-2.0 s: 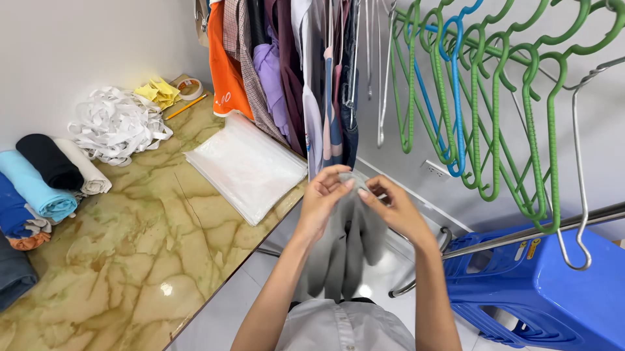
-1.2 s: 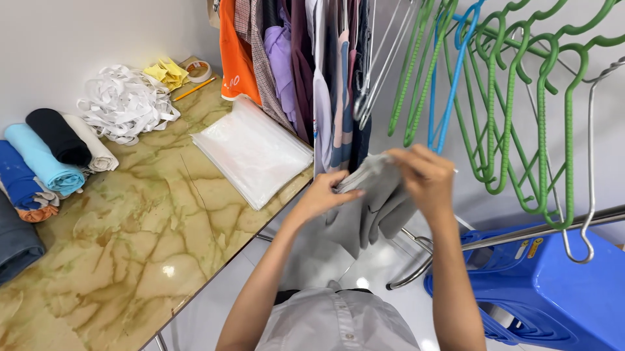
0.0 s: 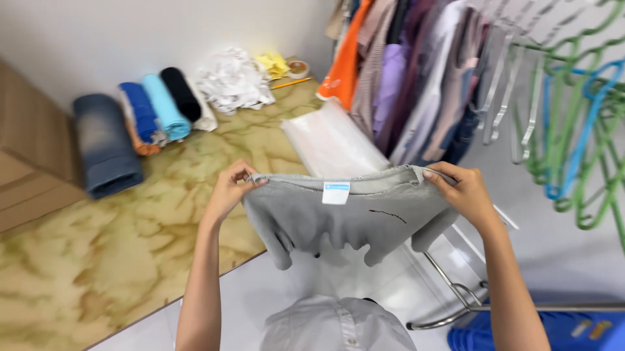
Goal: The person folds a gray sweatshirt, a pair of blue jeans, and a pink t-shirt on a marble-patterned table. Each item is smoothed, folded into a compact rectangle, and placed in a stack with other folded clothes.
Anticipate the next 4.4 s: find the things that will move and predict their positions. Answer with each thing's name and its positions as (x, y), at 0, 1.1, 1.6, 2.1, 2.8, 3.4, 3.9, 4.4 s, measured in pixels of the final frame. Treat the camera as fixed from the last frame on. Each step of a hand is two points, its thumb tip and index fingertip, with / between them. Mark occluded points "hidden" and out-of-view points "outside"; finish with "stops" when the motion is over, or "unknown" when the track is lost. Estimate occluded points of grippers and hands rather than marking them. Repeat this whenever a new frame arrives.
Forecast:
gray t-shirt: (342, 213) (228, 313) (264, 301) (257, 297) (255, 290) (240, 288) (221, 314) (230, 325)
left hand: (266, 183)/(259, 176) (132, 305)/(131, 303) (160, 291)/(163, 303) (187, 311)/(167, 309) (163, 304)/(144, 307) (203, 227)/(206, 229) (203, 255)/(235, 256) (207, 332)/(195, 259)
right hand: (428, 173)/(424, 173) (281, 234)/(279, 233) (315, 210)/(310, 211) (325, 208)/(334, 214) (338, 230)/(320, 224) (231, 229)/(239, 222) (209, 294)/(205, 259) (226, 296)/(216, 284)

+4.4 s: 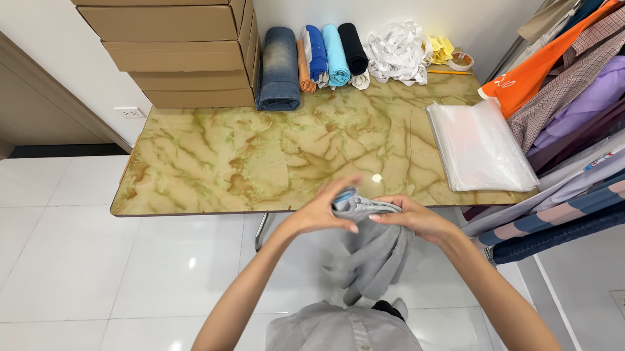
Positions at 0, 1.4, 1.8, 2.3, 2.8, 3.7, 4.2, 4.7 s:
gray t-shirt: (371, 242) (345, 226) (349, 226) (351, 216) (350, 219) (380, 217) (363, 225) (379, 217)
left hand: (363, 234)/(362, 176) (359, 196)/(353, 201) (358, 188)/(354, 192) (331, 177)/(335, 170) (317, 174)/(318, 168) (332, 187)/(333, 180) (305, 179)/(311, 177) (326, 178)/(330, 174)
right hand: (372, 219)/(361, 207) (364, 227)/(377, 218) (370, 225)/(380, 233) (392, 216)/(392, 228) (381, 221)/(393, 198) (423, 212)/(420, 208) (416, 210)/(417, 204) (439, 205)/(441, 199)

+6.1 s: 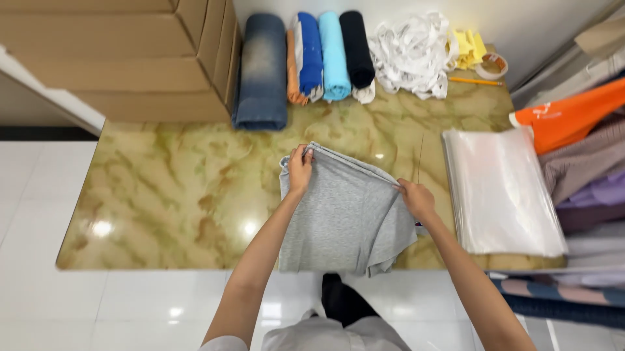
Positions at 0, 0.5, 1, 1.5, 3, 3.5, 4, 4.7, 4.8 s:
gray t-shirt: (342, 214) (340, 187) (339, 186) (338, 188) (329, 188) (335, 193) (336, 203) (337, 207) (337, 210)
left hand: (311, 149)/(313, 149) (337, 123)/(333, 112) (367, 166)/(361, 155) (354, 179)/(350, 164) (296, 144)/(278, 140) (301, 136)/(295, 134) (286, 157)/(293, 151) (334, 160)/(334, 152) (320, 160)/(323, 142)
right hand: (396, 187)/(395, 185) (405, 140)/(414, 136) (394, 178)/(409, 178) (426, 170)/(434, 172) (376, 142)/(383, 139) (372, 144)/(372, 139) (391, 159)/(385, 151) (346, 164)/(342, 151) (359, 164)/(354, 148)

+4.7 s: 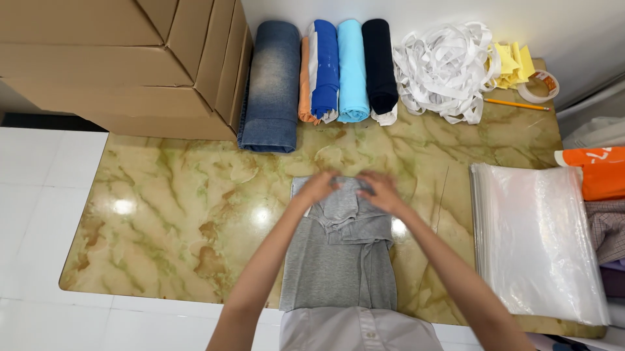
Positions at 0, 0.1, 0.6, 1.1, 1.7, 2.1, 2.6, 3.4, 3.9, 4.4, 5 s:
left hand: (342, 188)/(343, 177) (327, 185)/(331, 163) (319, 201)/(327, 192) (321, 211)/(318, 203) (313, 191)/(315, 175) (316, 190)/(315, 191) (319, 198)/(317, 173) (320, 213)/(315, 195) (326, 206)/(330, 186) (316, 207)/(321, 194) (323, 213)/(325, 188)
right hand: (355, 194)/(352, 177) (370, 192)/(366, 173) (387, 208)/(385, 195) (384, 212)/(386, 208) (390, 202)/(387, 185) (393, 197)/(391, 195) (384, 209)/(392, 203) (383, 208)/(386, 202) (382, 224)/(377, 196) (387, 211)/(383, 197) (374, 226)/(384, 211)

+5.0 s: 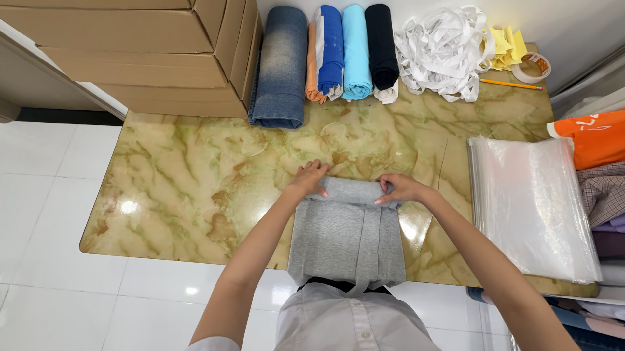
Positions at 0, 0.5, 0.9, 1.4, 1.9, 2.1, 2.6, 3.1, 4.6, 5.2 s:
gray t-shirt: (348, 229) (355, 228) (355, 225) (357, 229) (347, 217) (347, 218) (347, 215) (347, 214) (361, 218) (365, 218)
left hand: (326, 196)/(328, 172) (324, 185)/(327, 174) (332, 186)/(324, 184) (320, 206)/(316, 184) (314, 180)/(317, 176) (310, 193)/(311, 187) (295, 198)/(279, 179) (309, 179)/(307, 170) (353, 233)/(351, 201) (342, 224)/(357, 201)
right hand: (375, 204)/(385, 191) (385, 197)/(380, 176) (369, 189)/(371, 170) (370, 201)/(366, 179) (372, 206)/(370, 176) (382, 208)/(373, 181) (385, 205)/(375, 180) (377, 212)/(372, 188) (376, 229)/(369, 203) (377, 240)/(375, 209)

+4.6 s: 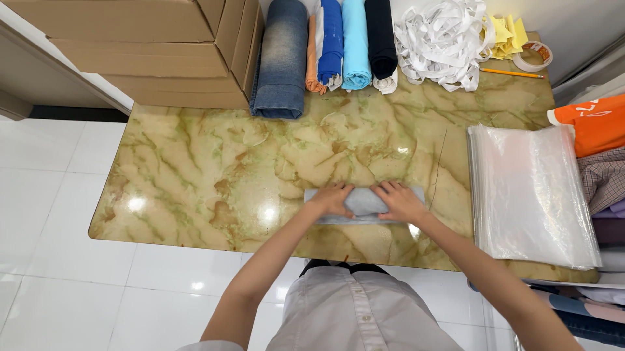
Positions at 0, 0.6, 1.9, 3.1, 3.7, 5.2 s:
gray t-shirt: (363, 204) (368, 204) (338, 79) (343, 30) stops
left hand: (355, 219)/(354, 188) (345, 210)/(360, 187) (340, 51)/(324, 65) (319, 66)/(319, 63) (299, 90)/(307, 84) outside
right hand: (378, 215)/(372, 189) (380, 225)/(378, 196) (336, 90)/(360, 79) (361, 76)/(373, 69) (481, 115)/(479, 108) outside

